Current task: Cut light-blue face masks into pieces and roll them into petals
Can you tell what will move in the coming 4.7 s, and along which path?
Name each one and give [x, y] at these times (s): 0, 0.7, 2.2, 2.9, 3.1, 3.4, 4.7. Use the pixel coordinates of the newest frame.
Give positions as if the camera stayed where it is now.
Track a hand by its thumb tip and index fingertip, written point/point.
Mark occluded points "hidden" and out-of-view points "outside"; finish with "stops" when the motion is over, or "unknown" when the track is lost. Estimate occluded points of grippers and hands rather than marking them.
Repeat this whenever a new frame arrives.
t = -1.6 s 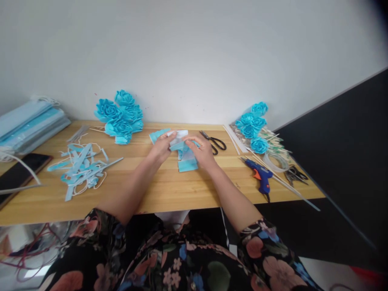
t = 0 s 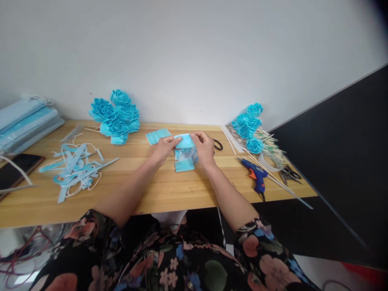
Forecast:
light-blue and white mask piece: [184, 141] [184, 142] [184, 137] [178, 134] [178, 134] [186, 139] [187, 140]
left hand: [183, 138]/[182, 143] [184, 139]/[184, 136] [182, 137]/[178, 138] [177, 133]/[174, 136] [177, 133]/[174, 136] [182, 141]/[183, 143] [184, 140]/[184, 134]
right hand: [192, 134]/[191, 137] [189, 136]/[189, 139] [190, 139]/[189, 127] [185, 142]/[183, 132] [185, 142]/[183, 131] [183, 141]/[185, 128] [186, 138]/[186, 140]

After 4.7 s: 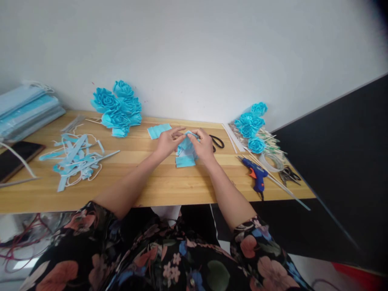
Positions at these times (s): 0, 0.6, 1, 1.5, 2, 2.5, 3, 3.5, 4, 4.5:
black-handled scissors: [216, 142] [216, 142] [216, 142] [216, 142] [206, 138] [206, 141] [197, 131] [181, 140] [183, 143] [185, 140]
light-blue and white mask piece: [189, 136] [187, 134] [180, 133] [181, 131] [172, 125] [165, 123] [162, 120] [162, 122] [164, 122] [170, 124]
left hand: [186, 136]/[186, 130] [183, 132]/[183, 137] [178, 128]/[174, 132] [183, 132]/[182, 132] [175, 126]/[174, 128] [168, 122]/[164, 126] [164, 119]/[161, 122] [164, 119]/[161, 124] [166, 121]/[162, 124] [173, 125]/[170, 128]
right hand: [189, 134]/[188, 136] [184, 137]/[189, 123] [188, 138]/[188, 124] [185, 137]/[185, 128] [206, 129]/[204, 131] [207, 142]/[212, 137] [200, 118]/[193, 121] [188, 133]/[177, 138] [183, 135]/[174, 140] [187, 132]/[176, 136]

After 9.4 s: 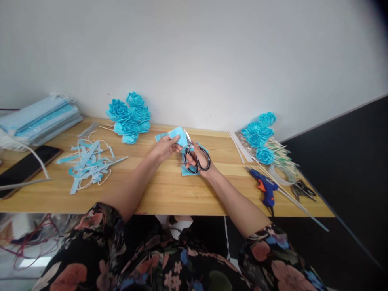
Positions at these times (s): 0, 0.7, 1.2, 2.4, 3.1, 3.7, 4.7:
right hand: [196, 142]/[182, 142] [198, 139]/[183, 146] [198, 140]/[182, 146] [198, 140]/[182, 149] stops

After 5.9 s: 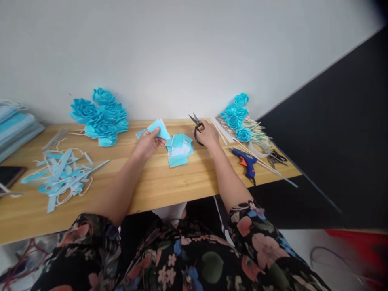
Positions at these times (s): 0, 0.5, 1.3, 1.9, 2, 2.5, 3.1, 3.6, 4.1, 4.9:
light-blue and white mask piece: [159, 129] [166, 129] [170, 133] [166, 129] [167, 128] [169, 126] [170, 125] [172, 128] [167, 133] [168, 135]
left hand: [161, 126]/[162, 133] [169, 129]/[166, 131] [168, 130]/[164, 139] [164, 128]/[161, 132] [166, 129]/[163, 130] [165, 131]/[161, 123] [166, 131]/[160, 119] [167, 133]/[163, 120] [165, 128]/[162, 134] [167, 130]/[163, 135]
right hand: [194, 130]/[198, 122] [177, 123]/[176, 131] [174, 126]/[178, 134] [168, 132]/[174, 140] [170, 131]/[175, 139] [170, 129]/[172, 135] [170, 130]/[172, 134] [174, 127]/[173, 130] [169, 131]/[171, 136] [171, 129]/[175, 137]

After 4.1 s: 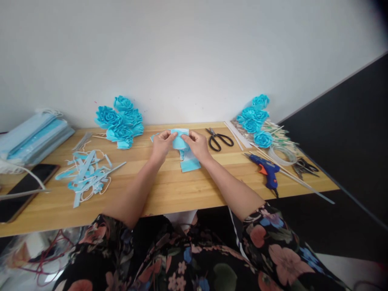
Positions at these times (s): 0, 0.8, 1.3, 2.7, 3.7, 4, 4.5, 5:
left hand: [178, 133]/[175, 139] [180, 134]/[176, 139] [175, 131]/[173, 133] [180, 134]/[179, 141] [175, 133]/[170, 131] [175, 132]/[174, 131] [178, 133]/[179, 133] [179, 134]/[179, 134]
right hand: [182, 135]/[184, 141] [185, 133]/[188, 141] [185, 133]/[183, 133] [180, 138]/[180, 135] [188, 132]/[187, 134] [186, 134]/[184, 136] [183, 135]/[181, 141] [181, 137]/[186, 144]

